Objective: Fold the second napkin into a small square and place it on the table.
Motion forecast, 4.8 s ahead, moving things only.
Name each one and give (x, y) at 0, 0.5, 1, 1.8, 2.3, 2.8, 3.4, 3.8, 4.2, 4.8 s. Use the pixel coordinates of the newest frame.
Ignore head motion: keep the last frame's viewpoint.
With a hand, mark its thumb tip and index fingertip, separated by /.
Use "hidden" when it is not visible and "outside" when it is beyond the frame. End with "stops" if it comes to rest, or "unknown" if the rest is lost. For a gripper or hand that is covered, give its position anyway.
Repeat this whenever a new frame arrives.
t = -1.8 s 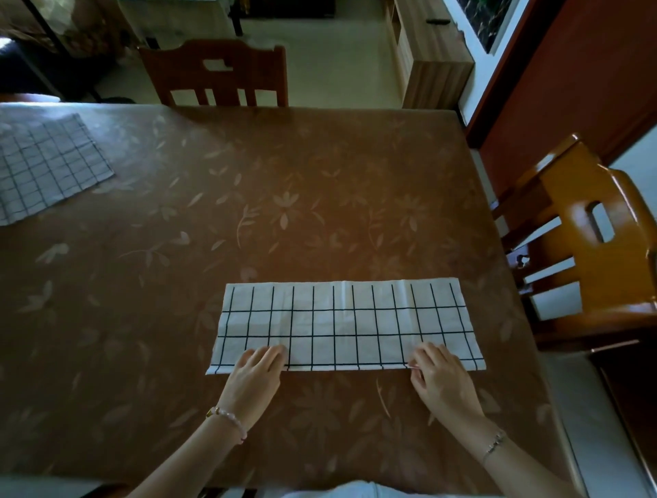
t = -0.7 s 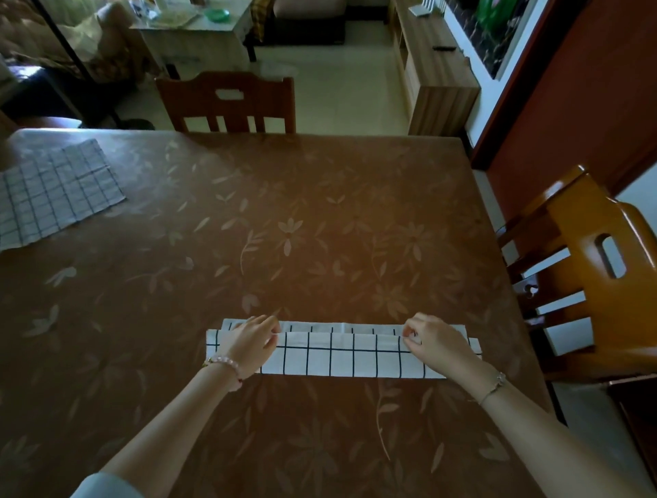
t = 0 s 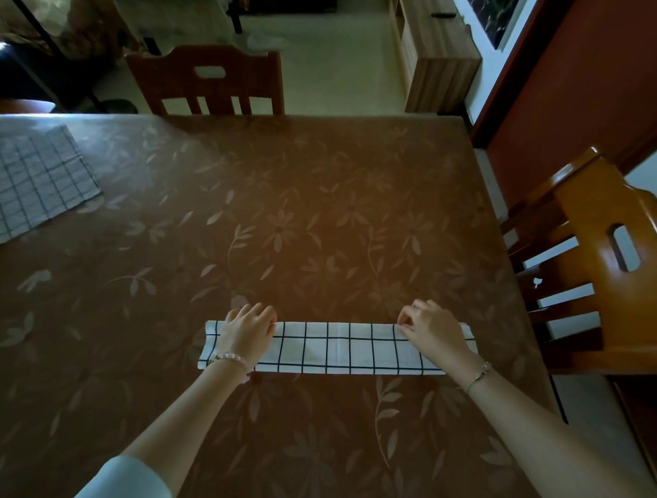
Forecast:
left hand: (270, 326)/(271, 327) (275, 330)/(275, 314) (328, 366)/(325, 332) (229, 359)/(217, 327) (296, 386)/(293, 370) (297, 352)/(289, 338) (306, 429)/(326, 399) (304, 430)/(333, 401) (320, 409)/(338, 385) (330, 405)/(333, 394)
right hand: (396, 318)/(397, 315) (398, 328)/(397, 311) (346, 358)/(352, 329) (417, 350)/(423, 321) (402, 344)/(401, 313) (398, 356)/(400, 348) (394, 409)/(375, 389) (402, 416)/(377, 387) (405, 417)/(377, 391) (410, 424)/(374, 397)

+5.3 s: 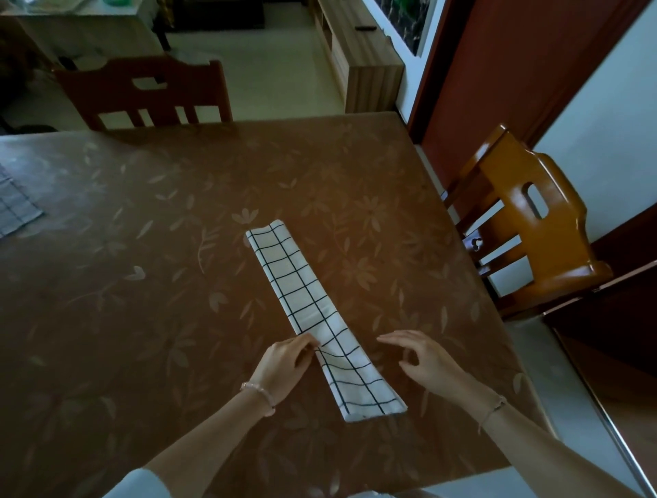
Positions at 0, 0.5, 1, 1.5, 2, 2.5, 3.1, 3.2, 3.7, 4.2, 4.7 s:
white checkered napkin: (313, 313) (292, 274) (293, 273) (289, 274) (288, 272) (282, 266) (282, 263) (282, 264) (282, 269) stops
left hand: (310, 349)/(320, 342) (292, 315)/(296, 317) (251, 246)/(252, 237) (244, 238)/(248, 229) (254, 243)/(256, 230) (264, 256)/(257, 246) (281, 264)/(266, 238) (283, 281)/(273, 254) (294, 315)/(278, 268) (259, 250)/(252, 229) (279, 273)/(251, 231)
right hand: (400, 362)/(375, 336) (316, 292)/(317, 297) (312, 263)/(313, 267) (294, 259)/(297, 257) (295, 258)/(300, 257) (289, 282)/(282, 269) (295, 296)/(291, 272) (300, 293)/(295, 270) (305, 301)/(305, 282) stops

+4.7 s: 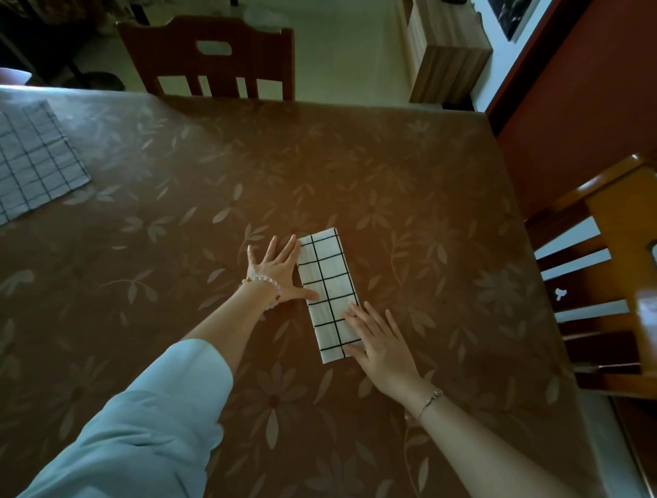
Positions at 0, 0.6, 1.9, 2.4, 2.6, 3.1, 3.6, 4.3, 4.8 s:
white checkered napkin: (331, 293) (329, 292) (354, 406) (354, 402) (358, 401) (359, 419) (356, 421) (353, 422) (353, 393)
left hand: (323, 296)/(299, 239) (343, 378)/(342, 339) outside/(344, 493) (339, 479)/(338, 468) (339, 462)/(338, 460) (309, 454)/(337, 423) (300, 453)/(330, 425) (302, 451)/(329, 428) (338, 428)/(329, 411)
right hand: (347, 342)/(345, 310) (368, 339)/(354, 323) (409, 425)/(365, 397) (407, 449)/(374, 424) (403, 459)/(379, 418) (394, 488)/(381, 479) outside/(377, 482) (393, 483)/(380, 468) (376, 393)/(374, 394)

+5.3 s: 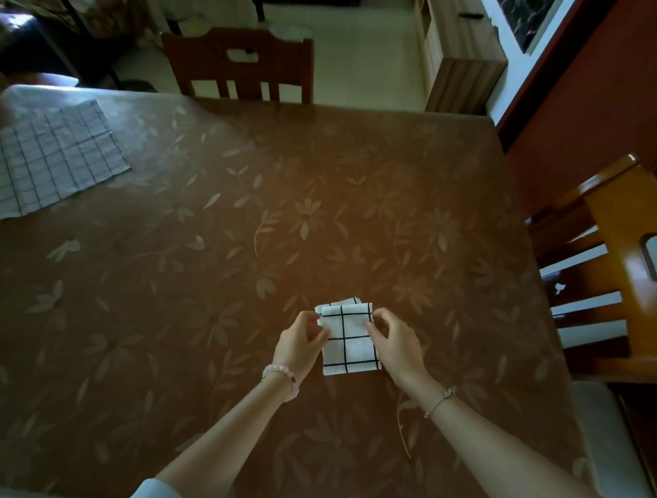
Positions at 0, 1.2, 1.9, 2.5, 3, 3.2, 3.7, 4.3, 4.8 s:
white checkered napkin: (347, 337) (353, 364) (353, 336) (354, 339) (350, 336) (351, 338) (356, 350) (365, 357) (365, 387)
left hand: (327, 326)/(323, 318) (332, 394)/(333, 387) (329, 335)/(325, 342) (345, 311)/(339, 303) (343, 298)/(339, 290) (343, 301)/(340, 295) (334, 319)/(323, 306) (350, 361)/(340, 346) (352, 412)/(358, 368)
right hand: (366, 321)/(365, 322) (403, 388)/(369, 365) (377, 339)/(376, 319) (367, 315)/(363, 297) (369, 309)/(366, 296) (374, 308)/(376, 290) (376, 337)/(379, 318) (383, 362)/(382, 339) (374, 405)/(373, 370)

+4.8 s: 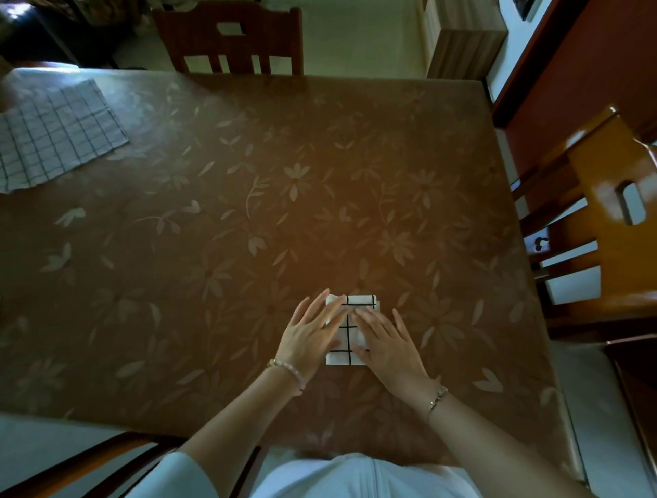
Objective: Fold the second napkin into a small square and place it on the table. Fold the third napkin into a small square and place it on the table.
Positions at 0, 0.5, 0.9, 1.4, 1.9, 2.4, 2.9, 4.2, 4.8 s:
white checkered napkin: (349, 330) (348, 330) (352, 331) (356, 329) (351, 320) (351, 330) (344, 359) (353, 368) (353, 368)
left hand: (337, 352)/(342, 313) (339, 367)/(337, 297) (331, 312)/(314, 281) (336, 335)/(331, 319) (342, 326)/(343, 317) (329, 330)/(344, 325) (319, 357)/(320, 347) (435, 256)/(448, 268) outside
right hand: (356, 344)/(357, 316) (352, 344)/(366, 311) (375, 319)/(382, 294) (378, 333)/(378, 319) (374, 323)/(379, 317) (365, 343)/(359, 336) (362, 365)/(373, 342) (549, 315)/(525, 311) outside

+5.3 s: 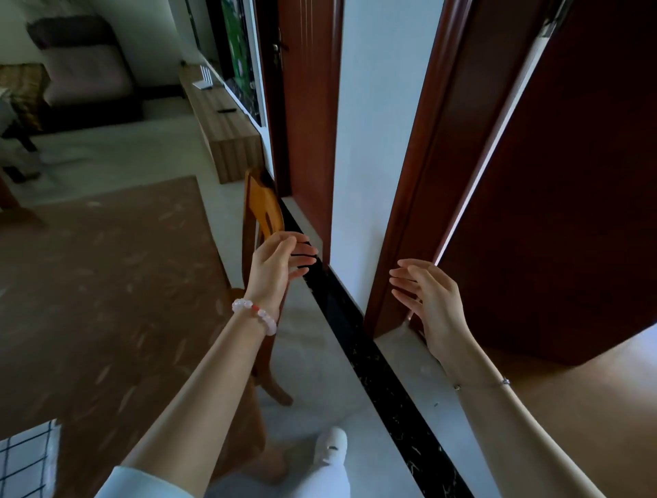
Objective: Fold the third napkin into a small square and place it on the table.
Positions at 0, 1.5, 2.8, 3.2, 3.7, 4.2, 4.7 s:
left hand: (291, 237)/(307, 239) (245, 125)/(252, 124) (145, 86)/(151, 83) (108, 89)/(113, 84) (6, 89)/(11, 86) outside outside
right hand: (411, 270)/(397, 264) (282, 126)/(276, 127) (172, 72)/(168, 70) (129, 75)/(125, 74) (33, 80)/(27, 80) outside outside

